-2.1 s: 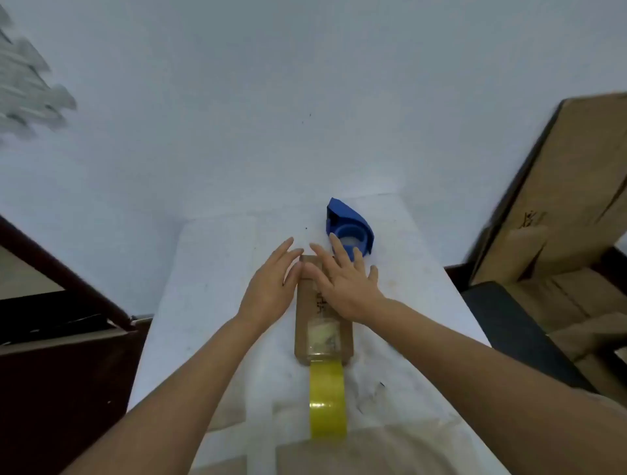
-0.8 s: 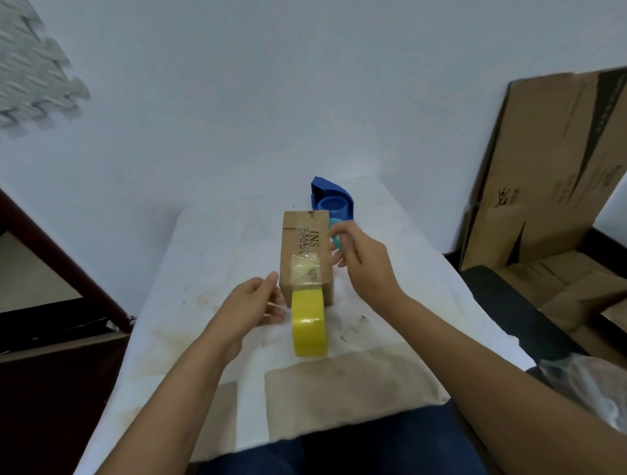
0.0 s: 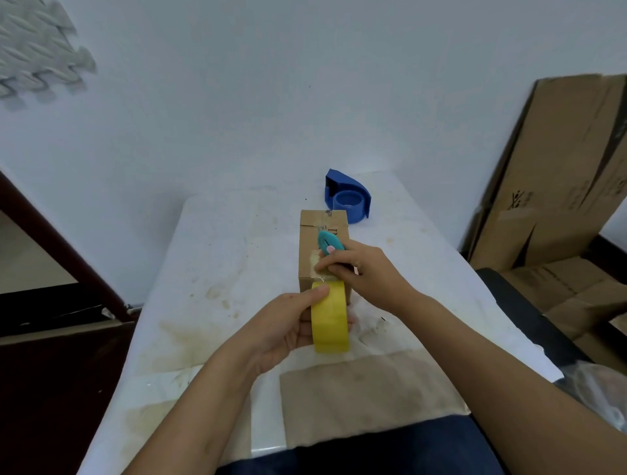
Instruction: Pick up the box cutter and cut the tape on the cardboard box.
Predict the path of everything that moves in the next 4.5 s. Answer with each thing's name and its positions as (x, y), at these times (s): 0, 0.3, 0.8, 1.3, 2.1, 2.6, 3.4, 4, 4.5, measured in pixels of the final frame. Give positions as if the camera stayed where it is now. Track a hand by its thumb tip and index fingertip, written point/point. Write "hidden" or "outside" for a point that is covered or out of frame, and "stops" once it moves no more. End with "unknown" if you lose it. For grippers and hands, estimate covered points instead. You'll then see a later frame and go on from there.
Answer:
small teal box cutter: (330, 242) (328, 244) (331, 242) (332, 241) (328, 242) (327, 244) (327, 245) (368, 222) (354, 258)
yellow tape roll: (329, 316) (329, 323) (327, 339) (327, 336) (325, 329) (326, 329) (322, 342) stops
left hand: (328, 286)/(346, 303) (332, 288)/(345, 305) (334, 300)/(340, 318) (334, 294)/(342, 317) (328, 305)/(337, 318) (327, 304)/(337, 317) (315, 286)/(325, 321) (322, 297)/(333, 302) (321, 293)/(333, 301)
right hand: (329, 261)/(318, 267) (328, 263)/(319, 270) (329, 261)/(319, 268) (323, 269)/(321, 268) (318, 275)/(319, 260) (317, 272)/(322, 261) (317, 273)/(323, 262) (367, 229)/(366, 201) (354, 257)/(345, 258)

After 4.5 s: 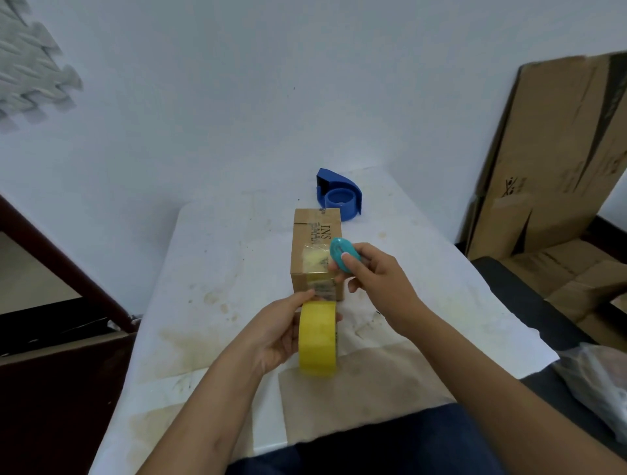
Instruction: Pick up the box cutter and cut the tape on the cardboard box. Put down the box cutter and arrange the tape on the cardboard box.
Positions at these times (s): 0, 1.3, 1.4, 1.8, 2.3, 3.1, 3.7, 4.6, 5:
small teal box cutter: (344, 255) (325, 277) (326, 277) (322, 279) (319, 287) (330, 283) (328, 244) (422, 282) (427, 248)
yellow tape roll: (317, 338) (315, 343) (315, 343) (316, 344) (316, 346) (314, 347) (293, 344) (410, 313) (429, 271)
left hand: (315, 291)/(327, 298) (318, 303)/(327, 301) (319, 304)/(328, 303) (319, 303)/(326, 301) (319, 301)/(327, 299) (320, 306)/(330, 305) (297, 303)/(307, 304) (383, 275)/(392, 268) (350, 252)/(363, 240)
right hand: (344, 254)/(335, 254) (319, 281)/(329, 281) (319, 281)/(327, 281) (318, 280)/(325, 280) (313, 285)/(319, 281) (334, 280)/(336, 280) (323, 234)/(315, 241) (394, 279)/(392, 267) (428, 247)/(421, 245)

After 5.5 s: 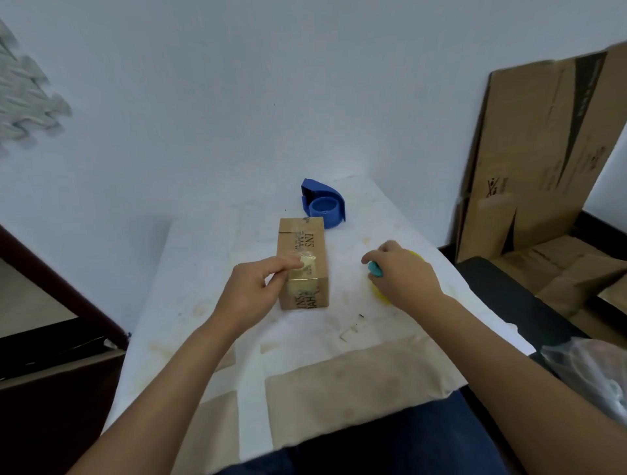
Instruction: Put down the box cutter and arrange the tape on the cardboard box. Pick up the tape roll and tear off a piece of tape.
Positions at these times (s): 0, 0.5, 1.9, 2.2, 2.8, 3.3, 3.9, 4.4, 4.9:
small teal box cutter: (374, 268) (330, 256) (338, 263) (337, 262) (337, 264) (398, 244) (400, 280) (399, 284) (397, 273)
yellow tape roll: (392, 280) (395, 273) (395, 273) (395, 273) (395, 273) (395, 273) (400, 272) (402, 272) (372, 296)
small cardboard box: (303, 261) (297, 258) (298, 256) (299, 257) (299, 258) (292, 241) stops
left hand: (284, 270)/(301, 263) (287, 277)/(300, 258) (319, 287)/(298, 269) (307, 299)/(302, 264) (296, 288)/(307, 256) (325, 268)/(336, 238) (337, 261)/(351, 232) (369, 276)/(369, 276) (374, 265)/(378, 266)
right hand: (372, 271)/(367, 261) (315, 252)/(307, 248) (321, 259)/(314, 251) (320, 258)/(314, 249) (318, 259)/(314, 249) (384, 243)/(382, 249) (389, 272)/(387, 275) (392, 277)/(382, 273) (370, 274)/(366, 259)

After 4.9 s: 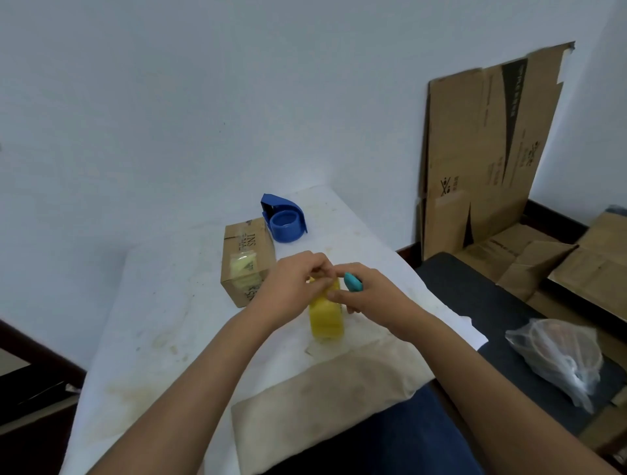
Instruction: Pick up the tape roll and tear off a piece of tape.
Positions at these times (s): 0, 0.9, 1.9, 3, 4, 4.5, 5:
left hand: (330, 276)/(334, 276) (318, 283)/(320, 286) (315, 279)/(316, 274) (311, 285)/(319, 271) (310, 284)/(315, 276) (315, 282)/(315, 286) (314, 281)/(310, 275)
right hand: (326, 286)/(323, 271) (322, 294)/(321, 275) (329, 278)/(329, 272) (330, 283)/(323, 272) (328, 281)/(327, 277) (331, 277)/(335, 277) (320, 289)/(330, 266)

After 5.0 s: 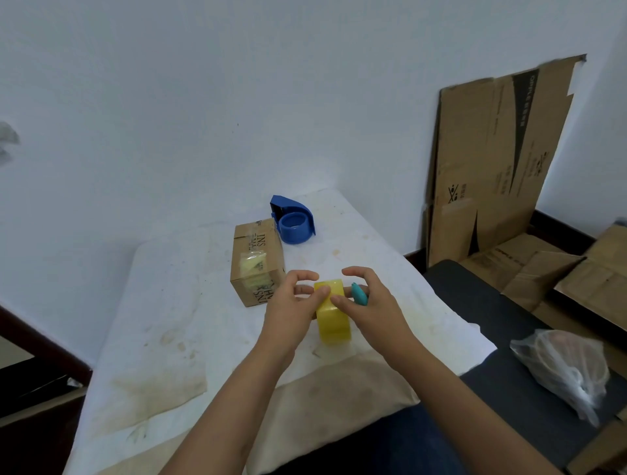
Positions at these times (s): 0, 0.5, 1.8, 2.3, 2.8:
small teal box cutter: (359, 294) (353, 299) hidden (342, 270) hidden
yellow tape roll: (332, 311) (331, 320) (353, 270) (347, 277) (347, 277)
left hand: (325, 283)/(321, 276) (321, 295)/(317, 287) (279, 288)/(293, 281) (260, 281)/(275, 273) (266, 278)/(263, 253)
right hand: (331, 291)/(341, 269) (325, 292)/(331, 302) (352, 246)/(362, 259) (349, 262)/(340, 261) (335, 253)/(325, 243)

